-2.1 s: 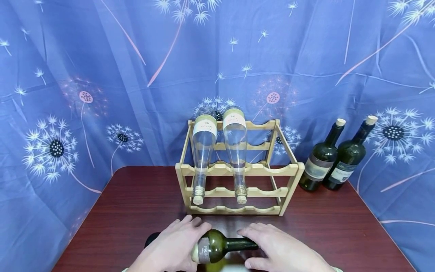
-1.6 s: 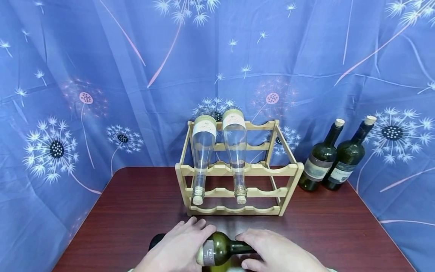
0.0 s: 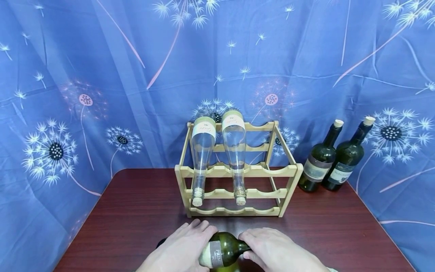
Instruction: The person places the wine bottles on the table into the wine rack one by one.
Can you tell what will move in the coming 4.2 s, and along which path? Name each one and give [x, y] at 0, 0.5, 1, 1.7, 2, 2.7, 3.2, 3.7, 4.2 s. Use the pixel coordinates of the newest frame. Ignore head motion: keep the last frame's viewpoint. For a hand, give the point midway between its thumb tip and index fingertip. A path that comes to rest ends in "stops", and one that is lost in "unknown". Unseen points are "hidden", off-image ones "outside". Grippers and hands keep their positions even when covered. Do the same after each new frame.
dark green wine bottle: [215, 251] [223, 248] [231, 245] [243, 242] [252, 240] [278, 234] [299, 230] [316, 226] [326, 217]
left hand: [216, 253] [212, 251] [209, 249] [210, 246] [209, 244] [198, 239] [189, 235] [178, 229] [173, 223]
right hand: [243, 252] [250, 248] [258, 241] [269, 238] [280, 238] [310, 235] [333, 232] [351, 228] [362, 222]

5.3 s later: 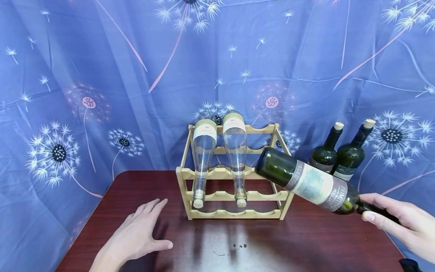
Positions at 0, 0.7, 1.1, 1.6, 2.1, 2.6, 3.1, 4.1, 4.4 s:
dark green wine bottle: [326, 190] [311, 177] [302, 170] [289, 162] [280, 157] [272, 152] [271, 147] stops
right hand: [359, 204] [345, 194] [338, 191] [323, 189] [311, 189] [296, 190] [287, 185] [282, 183] [282, 183]

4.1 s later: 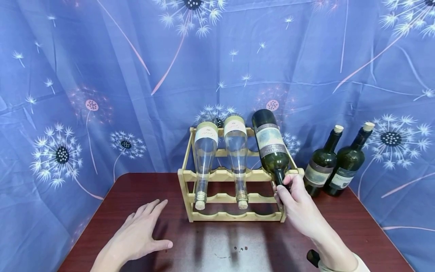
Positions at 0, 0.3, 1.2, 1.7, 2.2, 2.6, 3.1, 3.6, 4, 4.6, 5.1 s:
right hand: [283, 185] [283, 185] [283, 180] [283, 179] [282, 183] [284, 185] [292, 184] [311, 182] [319, 177] [327, 173] [330, 166]

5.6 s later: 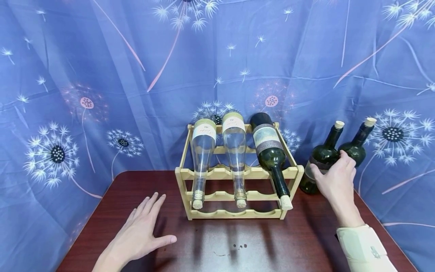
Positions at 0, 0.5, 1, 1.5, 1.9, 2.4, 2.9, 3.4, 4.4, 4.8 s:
dark green wine bottle: [322, 160] [321, 160] [321, 160] [322, 161] [324, 164] [329, 169] [333, 175] [335, 180] [329, 195] [321, 200]
right hand: [331, 157] [327, 153] [326, 153] [328, 154] [330, 156] [336, 158] [335, 168] [336, 174] [337, 184] [330, 189]

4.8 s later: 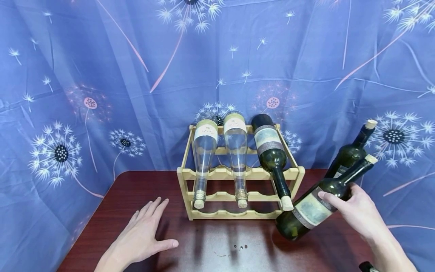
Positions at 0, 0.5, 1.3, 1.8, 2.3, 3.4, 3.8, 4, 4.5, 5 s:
dark green wine bottle: [322, 201] [309, 207] [292, 220] [284, 224] [275, 226] [259, 230] [254, 231] [251, 231] [248, 232] [246, 234]
right hand: [331, 190] [317, 196] [298, 209] [290, 213] [282, 217] [267, 219] [262, 220] [260, 220] [257, 221] [253, 222]

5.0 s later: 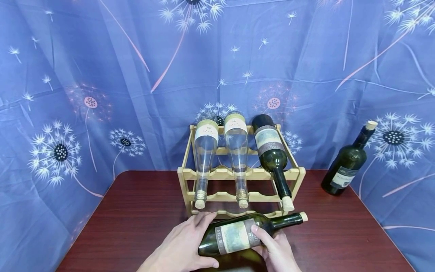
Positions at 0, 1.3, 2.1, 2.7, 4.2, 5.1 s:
dark green wine bottle: [247, 234] [242, 234] [238, 229] [234, 227] [237, 238] [239, 245]
left hand: [220, 237] [220, 239] [214, 233] [211, 231] [212, 240] [213, 244]
right hand: [254, 222] [253, 225] [254, 240] [263, 240] [266, 238] [264, 248]

